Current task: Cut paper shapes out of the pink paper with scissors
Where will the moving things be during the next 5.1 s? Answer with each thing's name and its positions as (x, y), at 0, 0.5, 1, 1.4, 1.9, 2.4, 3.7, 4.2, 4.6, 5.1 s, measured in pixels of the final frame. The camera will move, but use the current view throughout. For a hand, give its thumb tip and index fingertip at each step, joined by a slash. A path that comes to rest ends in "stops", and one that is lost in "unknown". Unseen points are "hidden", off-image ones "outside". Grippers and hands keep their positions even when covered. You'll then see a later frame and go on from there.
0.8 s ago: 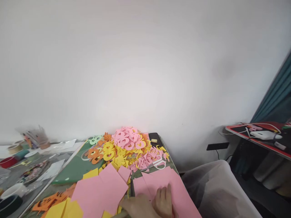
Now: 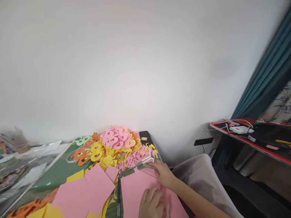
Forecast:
pink paper sheet: (151, 185) (153, 187) (154, 184) (157, 183) (152, 181) (150, 175) (156, 188) (157, 190) stops
slim grey craft knife: (149, 167) (142, 168) stops
left hand: (163, 202)/(165, 204) (155, 200)/(152, 181) (153, 197)/(156, 197) (161, 201)/(146, 173) (145, 184)/(146, 177) (135, 178)/(149, 175) (152, 181)/(156, 183) (152, 180)/(158, 191) (150, 178)/(157, 179) (150, 178)/(157, 179)
right hand: (157, 171)/(149, 167) (156, 174)/(146, 170) (160, 189)/(155, 184) (162, 172)/(163, 170) (160, 170)/(153, 175) (150, 213)/(146, 184) (158, 172)/(161, 180) (161, 169)/(160, 176) stops

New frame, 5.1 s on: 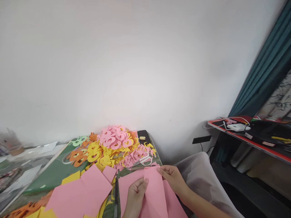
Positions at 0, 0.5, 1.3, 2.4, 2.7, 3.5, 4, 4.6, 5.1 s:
pink paper sheet: (155, 193) (156, 195) (155, 195) (149, 182) (150, 182) (144, 173) (144, 169) (145, 164) (143, 170)
left hand: (148, 179)/(155, 180) (147, 178)/(151, 178) (145, 178)/(146, 174) (144, 177)/(148, 186) (146, 179)/(149, 186) (144, 177)/(136, 189) (145, 177)/(145, 187) (147, 178)/(146, 185) (141, 174)/(143, 175)
right hand: (158, 170)/(160, 178) (157, 172)/(163, 180) (154, 176)/(164, 182) (152, 181)/(157, 185) (154, 177)/(155, 181) (154, 174)/(159, 187) (155, 173)/(156, 183) (155, 172)/(156, 179) (153, 178)/(156, 187)

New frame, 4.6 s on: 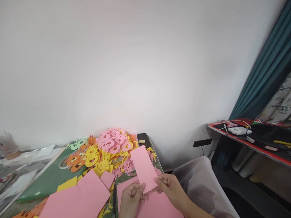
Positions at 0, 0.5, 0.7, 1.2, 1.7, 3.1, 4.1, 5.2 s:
pink paper sheet: (144, 169) (143, 176) (149, 180) (153, 188) (152, 189) (154, 196) (153, 192) (140, 173)
left hand: (147, 184)/(146, 191) (140, 180)/(142, 181) (144, 182)/(149, 187) (145, 183)/(149, 186) (143, 183)/(147, 183) (145, 184)/(146, 187) (143, 182)/(142, 191) (150, 188)/(151, 197)
right hand: (155, 178)/(156, 185) (153, 184)/(156, 194) (157, 176)/(158, 186) (156, 178)/(160, 186) (155, 178)/(163, 188) (155, 180)/(158, 188) (156, 177)/(157, 186) (157, 175)/(157, 183)

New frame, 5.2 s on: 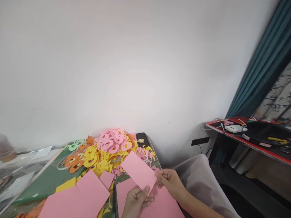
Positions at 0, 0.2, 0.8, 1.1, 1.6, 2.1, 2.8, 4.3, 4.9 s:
pink paper sheet: (139, 172) (141, 172) (140, 172) (142, 175) (149, 180) (148, 180) (151, 191) (151, 194) (151, 195)
left hand: (149, 187)/(151, 195) (148, 184)/(149, 196) (149, 186)/(151, 188) (147, 184)/(146, 193) (158, 216)/(157, 192) (149, 200)/(149, 188) unknown
right hand: (156, 173)/(156, 181) (156, 173)/(155, 180) (157, 173)/(154, 179) (157, 177)/(154, 172) (153, 196)/(148, 183) (153, 196)/(146, 196) (152, 183)/(159, 197) (153, 183)/(158, 198) (152, 184)/(153, 189)

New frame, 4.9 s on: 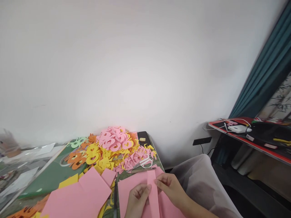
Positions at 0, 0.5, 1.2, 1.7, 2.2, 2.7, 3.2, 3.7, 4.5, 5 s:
pink paper sheet: (153, 194) (154, 196) (155, 199) (155, 201) (150, 194) (150, 189) (148, 185) (147, 180) (147, 175) (146, 172)
left hand: (150, 184)/(156, 191) (150, 184)/(155, 191) (150, 184)/(151, 193) (149, 183)/(151, 192) (145, 182)/(145, 184) (148, 183)/(145, 192) (148, 182)/(145, 193) (149, 183)/(146, 195) (151, 185)/(148, 198) (153, 188)/(150, 199)
right hand: (154, 183)/(155, 188) (153, 185)/(154, 190) (153, 186)/(156, 193) (153, 186)/(157, 194) (152, 191)/(157, 201) (152, 190)/(160, 201) (153, 188)/(158, 200) (152, 186)/(159, 199) (153, 186)/(155, 197) (153, 185)/(154, 194)

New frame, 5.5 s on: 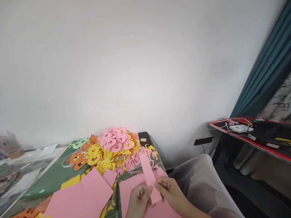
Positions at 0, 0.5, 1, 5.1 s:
pink paper sheet: (150, 177) (152, 182) (154, 188) (136, 161)
white-handled scissors: (151, 163) (151, 163) (151, 163) (158, 184)
left hand: (152, 186)/(152, 198) (153, 186)/(152, 195) (153, 187)/(154, 195) (135, 157)/(136, 160)
right hand: (155, 186)/(157, 193) (155, 184)/(156, 188) (154, 187)/(158, 190) (157, 197)/(165, 201)

